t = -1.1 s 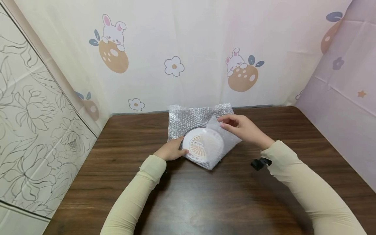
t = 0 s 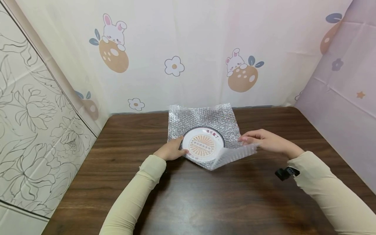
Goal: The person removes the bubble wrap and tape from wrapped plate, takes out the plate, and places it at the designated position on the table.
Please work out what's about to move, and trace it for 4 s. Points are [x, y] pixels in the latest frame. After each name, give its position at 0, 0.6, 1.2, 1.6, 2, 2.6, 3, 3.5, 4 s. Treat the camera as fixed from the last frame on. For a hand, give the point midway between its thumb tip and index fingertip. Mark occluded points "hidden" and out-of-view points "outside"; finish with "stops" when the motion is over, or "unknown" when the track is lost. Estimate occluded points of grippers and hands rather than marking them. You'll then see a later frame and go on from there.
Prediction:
right hand: [248, 141] [244, 154] [241, 158] [242, 158] [242, 158] [243, 158] [240, 154] [237, 151] [236, 151]

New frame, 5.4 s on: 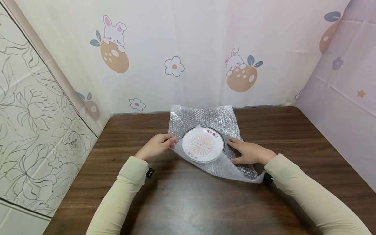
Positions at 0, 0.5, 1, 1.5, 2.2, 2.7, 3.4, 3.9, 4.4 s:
clear bubble wrap sheet: [207, 141] [207, 143] [207, 145] [207, 147] [207, 151] stops
left hand: [182, 143] [180, 149] [179, 152] [187, 158] [186, 163] [187, 163] [188, 155] unknown

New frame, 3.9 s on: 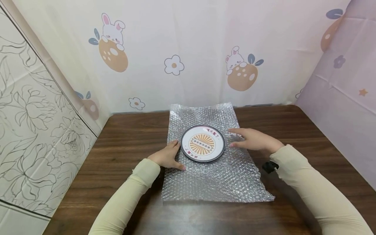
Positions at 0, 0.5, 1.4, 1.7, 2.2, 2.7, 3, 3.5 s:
white plate with orange pattern: [202, 144] [202, 144] [202, 144] [202, 144] [204, 144] [211, 137] [221, 132] [244, 128]
right hand: [235, 138] [228, 124] [226, 138] [226, 139] [228, 137] [237, 130] [248, 127] [270, 124]

